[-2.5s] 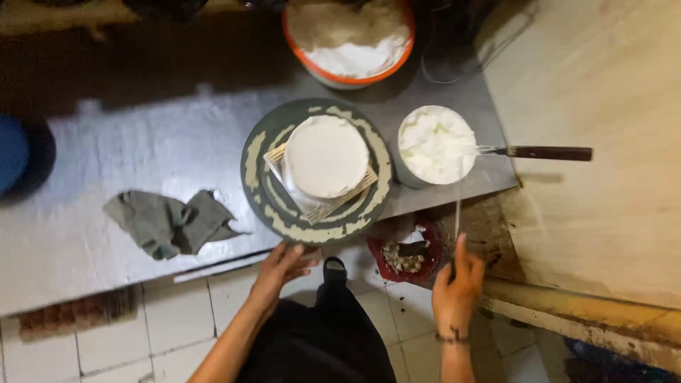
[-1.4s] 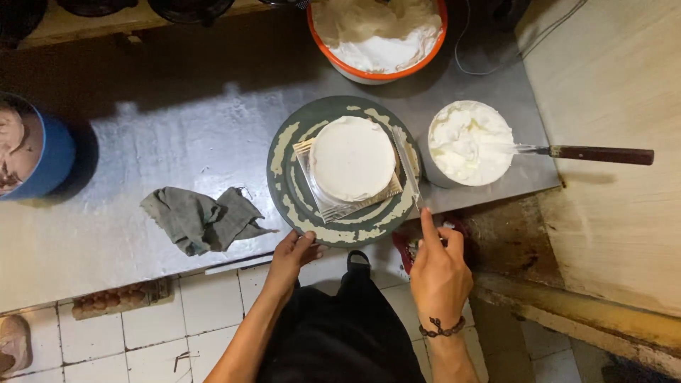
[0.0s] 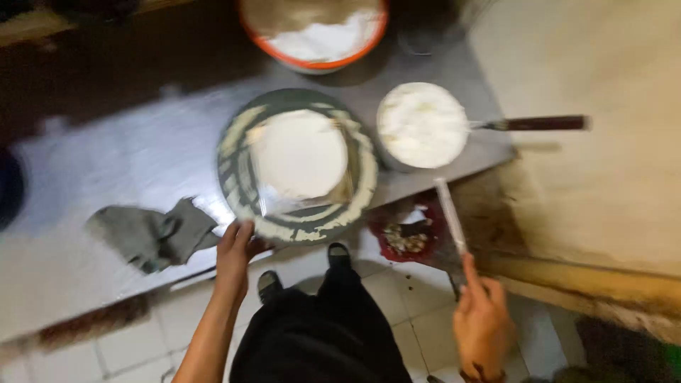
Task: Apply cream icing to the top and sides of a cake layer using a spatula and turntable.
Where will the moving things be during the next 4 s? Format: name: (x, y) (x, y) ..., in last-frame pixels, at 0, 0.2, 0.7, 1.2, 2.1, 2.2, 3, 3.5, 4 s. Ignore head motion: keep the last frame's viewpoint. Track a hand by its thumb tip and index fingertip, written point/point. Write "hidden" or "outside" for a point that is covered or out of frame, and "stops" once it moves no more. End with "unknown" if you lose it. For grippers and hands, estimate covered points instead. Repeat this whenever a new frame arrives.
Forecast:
black-handled icing spatula: (461, 245) (410, 210) (366, 176) (343, 184) (427, 180) (430, 201) (364, 179) (343, 183) (418, 218)
right hand: (465, 290)/(467, 256) (419, 261)/(423, 226) (376, 221)/(374, 187) (359, 231)/(354, 197) (429, 224)/(433, 194) (436, 253)/(439, 222) (374, 223)/(373, 191) (358, 230)/(353, 196) (426, 237)/(422, 213)

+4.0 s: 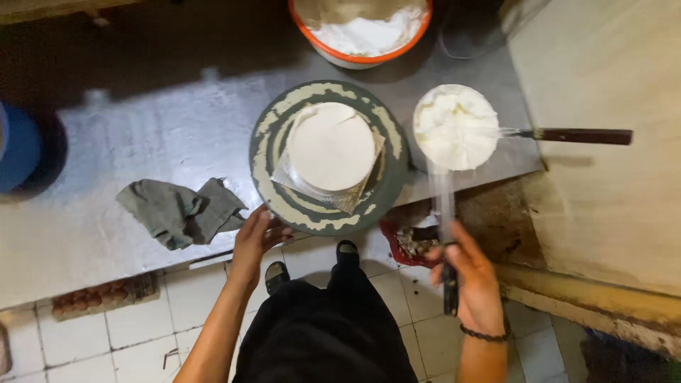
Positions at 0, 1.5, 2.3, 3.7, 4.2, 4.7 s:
black-handled icing spatula: (447, 229) (401, 186) (368, 201) (403, 187) (387, 182) (379, 232)
left hand: (265, 213)/(272, 205) (272, 203)/(275, 191) (273, 207)/(278, 196) (269, 202)/(270, 189) (271, 202)/(271, 189) (268, 204)/(273, 195)
right hand: (453, 249)/(451, 225) (405, 235)/(410, 201) (379, 239)/(380, 202) (409, 234)/(413, 201) (394, 234)/(397, 199) (396, 268)/(387, 234)

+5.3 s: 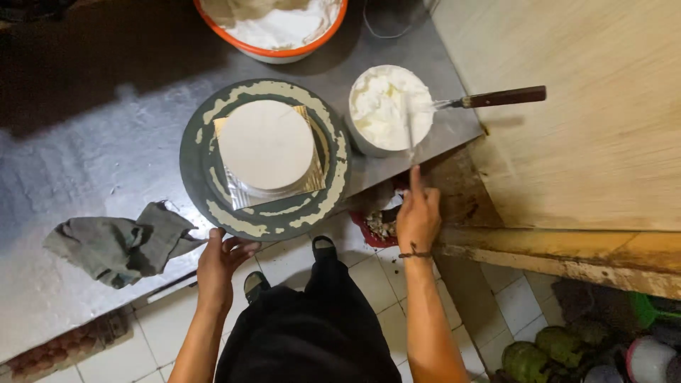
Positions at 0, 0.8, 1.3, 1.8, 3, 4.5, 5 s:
black-handled icing spatula: (412, 157) (362, 176) (336, 173) (285, 222) (377, 198) hidden hidden
worn green cake turntable: (265, 161) (274, 157) (265, 159) (264, 159) (253, 147) stops
grey cloth: (120, 247) (120, 247) (120, 247) (120, 247) (137, 235) (25, 310) (164, 289)
left hand: (214, 230)/(238, 223) (227, 215)/(227, 205) (225, 219)/(228, 207) (230, 223)/(238, 215) (175, 246)/(165, 238) (110, 257)/(131, 249) unknown
right hand: (408, 193)/(416, 165) (372, 226)/(373, 193) (345, 222)/(340, 189) (323, 258)/(308, 224) (377, 227)/(376, 198) unknown

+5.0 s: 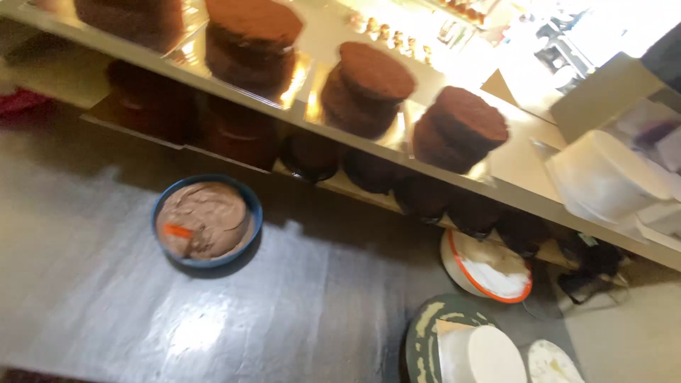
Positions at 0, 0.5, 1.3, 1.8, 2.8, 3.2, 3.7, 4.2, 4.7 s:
worn green cake turntable: (460, 351) (460, 351) (444, 361) (433, 349) (428, 345) (427, 345) (420, 346) (420, 348) (416, 344)
white iced cake on foil board: (485, 359) (485, 359) (464, 358) (453, 346) (449, 340) (446, 340) (439, 340) (439, 344) (433, 341)

